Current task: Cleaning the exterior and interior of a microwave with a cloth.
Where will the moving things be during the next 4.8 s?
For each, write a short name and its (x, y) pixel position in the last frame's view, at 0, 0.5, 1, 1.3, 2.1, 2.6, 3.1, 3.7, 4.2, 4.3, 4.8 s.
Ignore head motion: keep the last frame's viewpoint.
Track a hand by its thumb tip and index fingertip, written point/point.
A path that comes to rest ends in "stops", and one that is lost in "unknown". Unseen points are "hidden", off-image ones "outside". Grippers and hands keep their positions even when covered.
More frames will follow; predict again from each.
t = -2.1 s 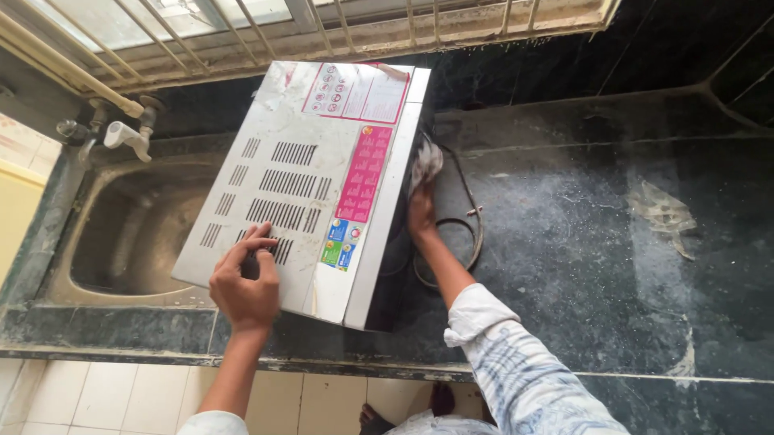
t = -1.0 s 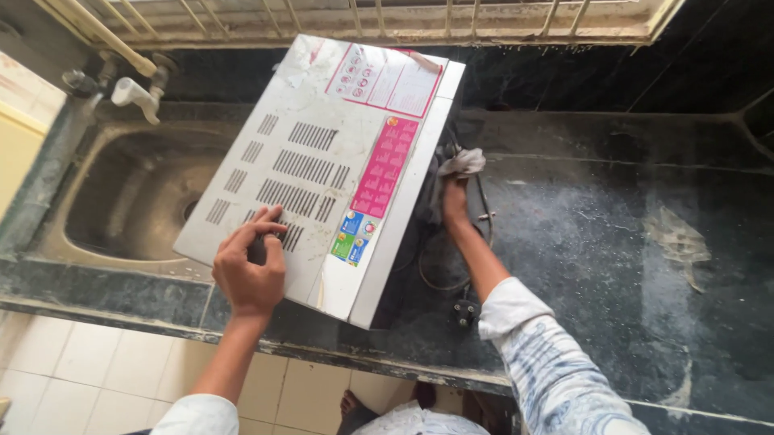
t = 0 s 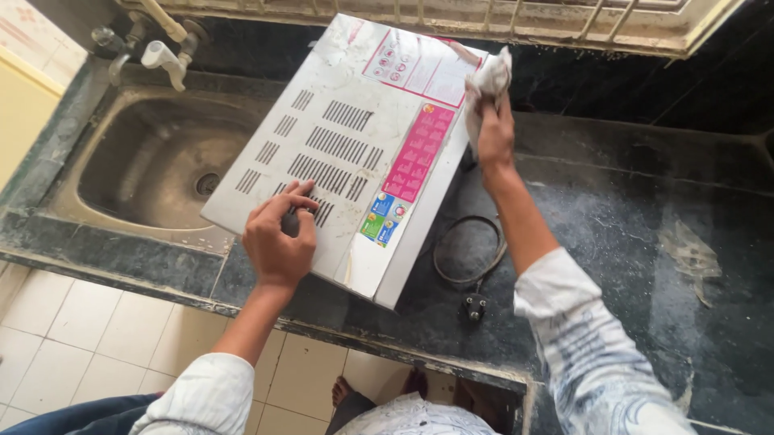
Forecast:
silver microwave oven: (351, 160) (358, 158) (340, 170) (342, 171) (325, 179) (312, 177) (308, 177) (290, 178) (276, 188) (289, 189) (351, 186)
dirty white cleaning cloth: (487, 82) (454, 97) (378, 206) (358, 261) (347, 235) (269, 259) (314, 266) (216, 230) (235, 254) (260, 259) (404, 247)
left hand: (299, 207)/(312, 208) (299, 206)/(312, 205) (287, 211)/(300, 209) (288, 214)/(299, 213) (249, 206)/(252, 186) (219, 189)/(218, 165) (229, 205)/(222, 172) (253, 249)/(238, 200) (245, 290)/(226, 225) (262, 314)/(242, 238) (296, 382)/(325, 271)
right hand: (489, 98)/(488, 82) (447, 119)/(441, 77) (372, 248)/(357, 202) (368, 284)/(351, 235) (340, 273)/(334, 221) (260, 284)/(255, 239) (299, 277)/(330, 250) (216, 254)/(224, 225) (224, 266)/(245, 237) (249, 271)/(273, 241) (400, 271)/(409, 237)

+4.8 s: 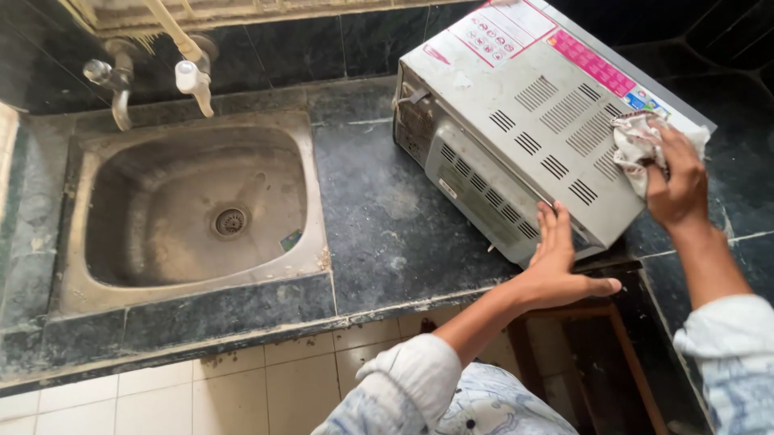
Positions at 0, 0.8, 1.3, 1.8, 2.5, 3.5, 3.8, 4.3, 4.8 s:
silver microwave oven: (544, 127) (533, 126) (510, 136) (525, 132) (533, 141) (527, 137) stops
dirty white cleaning cloth: (645, 145) (510, 196) (562, 241) (567, 246) (651, 253) (583, 241) (499, 218) (458, 214) (421, 206)
left hand: (612, 287)/(549, 206) (332, 291)/(321, 256) (381, 103)/(351, 60) (435, 76)/(418, 70) (419, 149)/(404, 132) (467, 124)/(467, 88) stops
right hand: (652, 163)/(645, 136) (521, 222)/(495, 187) (554, 253)/(599, 236) (561, 255)/(603, 240) (635, 260)/(673, 242) (549, 253)/(591, 233) (477, 231)/(514, 214) (485, 217)/(481, 216) (467, 223)/(438, 192)

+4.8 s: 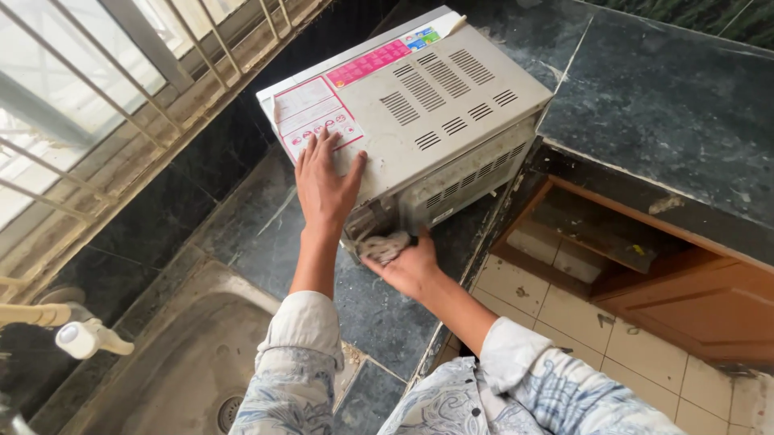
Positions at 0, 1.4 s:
right hand: (428, 220)/(384, 222) (384, 258)/(382, 250)

